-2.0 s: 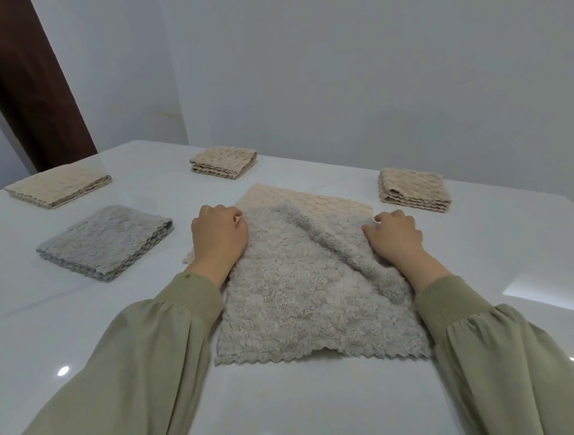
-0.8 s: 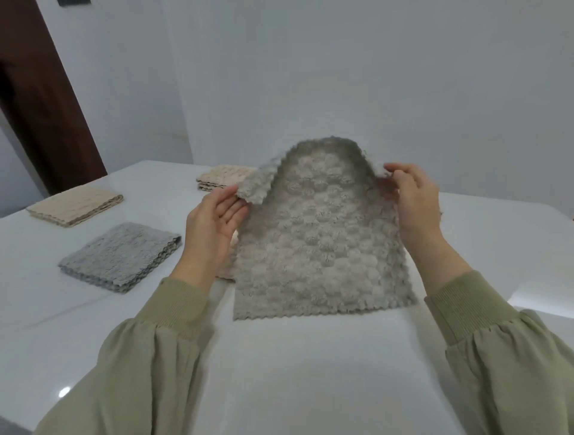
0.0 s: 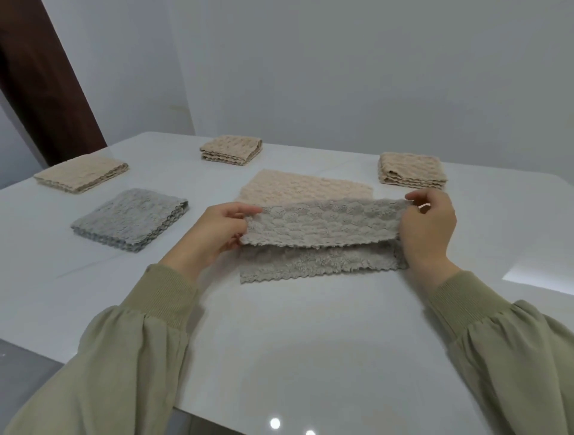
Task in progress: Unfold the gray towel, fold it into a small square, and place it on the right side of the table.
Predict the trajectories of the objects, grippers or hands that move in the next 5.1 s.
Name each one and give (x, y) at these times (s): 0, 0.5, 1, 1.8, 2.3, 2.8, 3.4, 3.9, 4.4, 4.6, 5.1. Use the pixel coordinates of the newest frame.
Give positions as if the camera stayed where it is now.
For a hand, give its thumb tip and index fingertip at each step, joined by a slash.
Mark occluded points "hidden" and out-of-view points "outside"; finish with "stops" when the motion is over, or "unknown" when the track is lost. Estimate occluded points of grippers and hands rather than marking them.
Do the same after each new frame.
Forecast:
gray textured towel: (325, 231) (319, 234) (320, 237) (317, 238) (314, 231) (304, 206) (296, 166) (305, 210) stops
left hand: (240, 232)/(263, 212) (293, 260)/(299, 241) (278, 265)/(287, 264) (281, 269)/(297, 262) (286, 235)/(300, 225) (267, 181)/(268, 188) (217, 145)/(225, 147) (239, 228)/(246, 222) (250, 227)/(254, 224) (244, 229)/(251, 223) (240, 218)/(245, 215)
right hand: (414, 210)/(406, 196) (346, 257)/(345, 245) (359, 257)/(356, 262) (338, 271)/(346, 260) (337, 240)/(332, 237) (358, 190)/(343, 181) (372, 153)/(358, 154) (382, 228)/(370, 221) (393, 229)/(380, 219) (387, 231)/(370, 218) (383, 202)/(375, 202)

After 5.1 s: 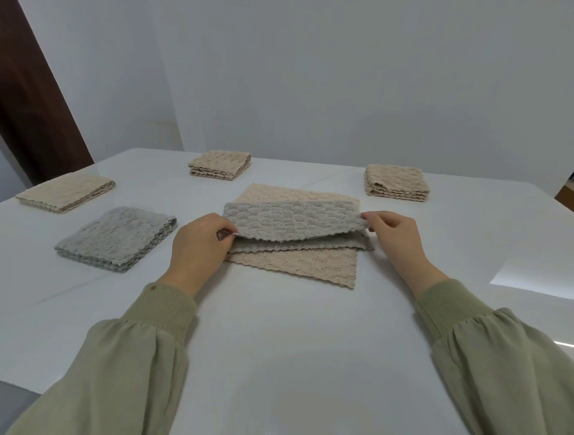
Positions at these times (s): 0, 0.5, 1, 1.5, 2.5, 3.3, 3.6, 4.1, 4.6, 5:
gray textured towel: (296, 222) (297, 225) (296, 225) (293, 229) (295, 230) (306, 227) (303, 225) (308, 201) (305, 196) (300, 170)
left hand: (229, 233)/(234, 230) (229, 245)/(236, 247) (267, 211)/(262, 198) (270, 223)/(258, 205) (272, 218)/(256, 203) (306, 227)/(298, 204) (305, 226)/(296, 201) (311, 171)/(314, 146) (300, 157)/(289, 171) (282, 136)/(281, 145)
right hand: (369, 214)/(362, 214) (372, 232)/(363, 233) (336, 204)/(333, 193) (315, 213)/(326, 201) (324, 212)/(325, 205) (345, 208)/(350, 206) (349, 197)/(344, 191) (332, 155)/(319, 132) (316, 164)/(320, 138) (339, 149)/(339, 156)

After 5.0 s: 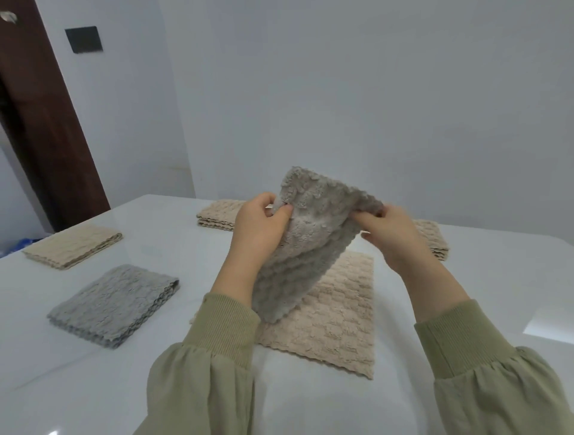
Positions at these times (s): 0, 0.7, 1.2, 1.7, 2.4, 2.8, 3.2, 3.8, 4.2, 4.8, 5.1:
gray textured towel: (309, 238) (328, 281) (331, 280) (327, 288) (329, 294) (327, 299) (327, 299) (331, 297) (320, 268) (301, 294) (299, 293)
left hand: (291, 204)/(289, 213) (300, 214)/(294, 208) (284, 206)/(293, 203) (295, 255)/(307, 258) (296, 291)/(298, 289) (296, 308)/(297, 308) (300, 316)/(302, 315) (308, 304)/(295, 274) (288, 284)/(277, 250) (293, 319)/(289, 303) (288, 324)/(288, 311)
right hand: (351, 215)/(351, 221) (358, 208)/(355, 212) (363, 202)/(352, 204) (357, 250)/(343, 253) (364, 280)/(358, 279) (373, 303)/(360, 299) (369, 310)/(357, 308) (362, 308)/(380, 324) (356, 266)/(379, 282) (336, 312)/(321, 293) (336, 309)/(326, 304)

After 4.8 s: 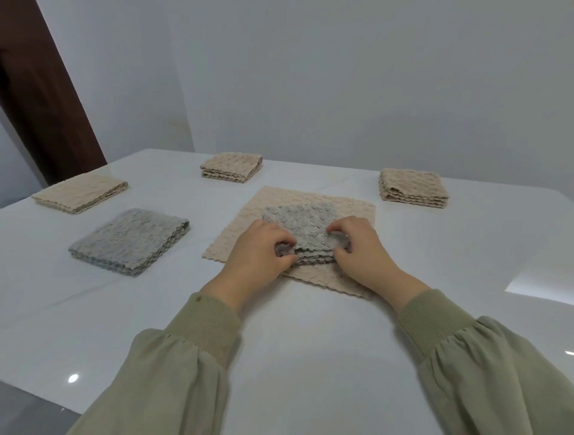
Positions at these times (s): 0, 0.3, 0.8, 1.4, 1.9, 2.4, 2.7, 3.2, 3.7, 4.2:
gray textured towel: (307, 231) (305, 230) (304, 233) (303, 233) (288, 235) (289, 236) (288, 237) (291, 239) (300, 238) (302, 227)
left hand: (299, 252)/(295, 239) (295, 256)/(294, 246) (285, 261)/(283, 256) (281, 257)/(281, 261) (279, 237)/(268, 211) (263, 213)/(265, 228) (271, 206)/(267, 222) (275, 209)/(272, 197) (284, 231)/(265, 237) (285, 221)/(269, 198)
right hand: (339, 247)/(326, 231) (339, 245)/(330, 241) (342, 252)/(335, 251) (341, 256)/(340, 260) (304, 201)/(296, 188) (293, 227)/(296, 207) (292, 227)/(295, 207) (308, 219)/(310, 209) (323, 222)/(337, 223) (326, 217)/(335, 201)

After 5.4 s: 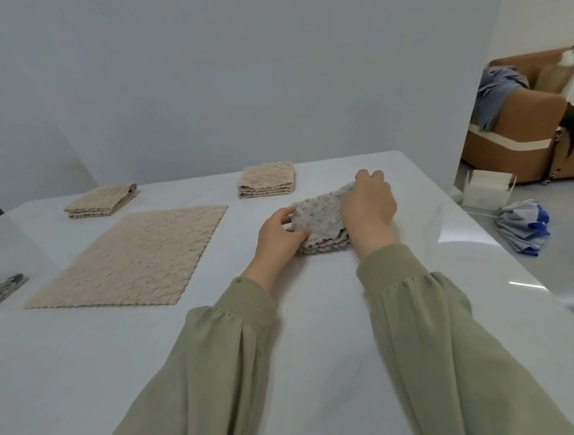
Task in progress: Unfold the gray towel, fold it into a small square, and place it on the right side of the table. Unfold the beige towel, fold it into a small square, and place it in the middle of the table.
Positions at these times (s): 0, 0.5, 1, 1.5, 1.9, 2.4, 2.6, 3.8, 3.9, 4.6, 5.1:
gray textured towel: (323, 220) (355, 218) (378, 212) stops
beige textured towel: (139, 254) (139, 254) (139, 254) (139, 254) (113, 252) (110, 255) (108, 259) (151, 293) (154, 295) (164, 295) (153, 287)
left hand: (309, 226)/(296, 204) (269, 246)/(269, 233) (270, 245)/(272, 232) (177, 253)/(185, 246) (111, 297)/(120, 267) (109, 286)/(102, 285) (116, 288)/(112, 287) (79, 260)/(93, 251) (82, 256)/(95, 247) (105, 257)/(105, 256) (75, 250)/(81, 249)
right hand: (359, 197)/(360, 181) (305, 226)/(303, 208) (324, 219)/(322, 196) (225, 232)/(230, 216) (121, 296)/(142, 269) (164, 271)/(164, 268) (172, 266)/(173, 267) (193, 230)/(200, 240) (197, 228)/(200, 236) (208, 220)/(209, 213) (207, 211)/(197, 210)

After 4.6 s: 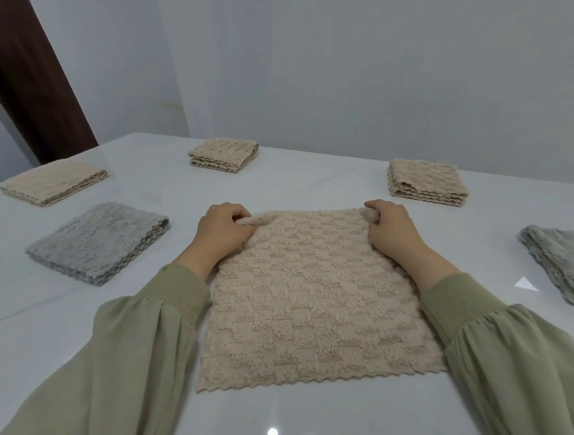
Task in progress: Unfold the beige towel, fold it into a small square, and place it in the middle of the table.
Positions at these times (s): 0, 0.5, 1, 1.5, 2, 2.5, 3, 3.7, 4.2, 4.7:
beige textured towel: (314, 289) (319, 280) (323, 248) (320, 261) (319, 253) (322, 255) (323, 261) stops
left hand: (252, 224)/(254, 224) (236, 211)/(239, 211) (228, 195)/(242, 184) (234, 249)/(242, 245) (279, 269)/(280, 251) (254, 258)/(260, 258) (256, 287)/(263, 291) (252, 290)/(259, 295) (252, 258)/(253, 261) (256, 276)/(251, 243)
right hand: (371, 214)/(365, 204) (393, 207)/(384, 204) (421, 194)/(402, 181) (413, 249)/(400, 246) (367, 267)/(376, 251) (396, 252)/(391, 250) (405, 283)/(392, 284) (411, 286)/(393, 290) (440, 258)/(445, 286) (430, 270)/(433, 277)

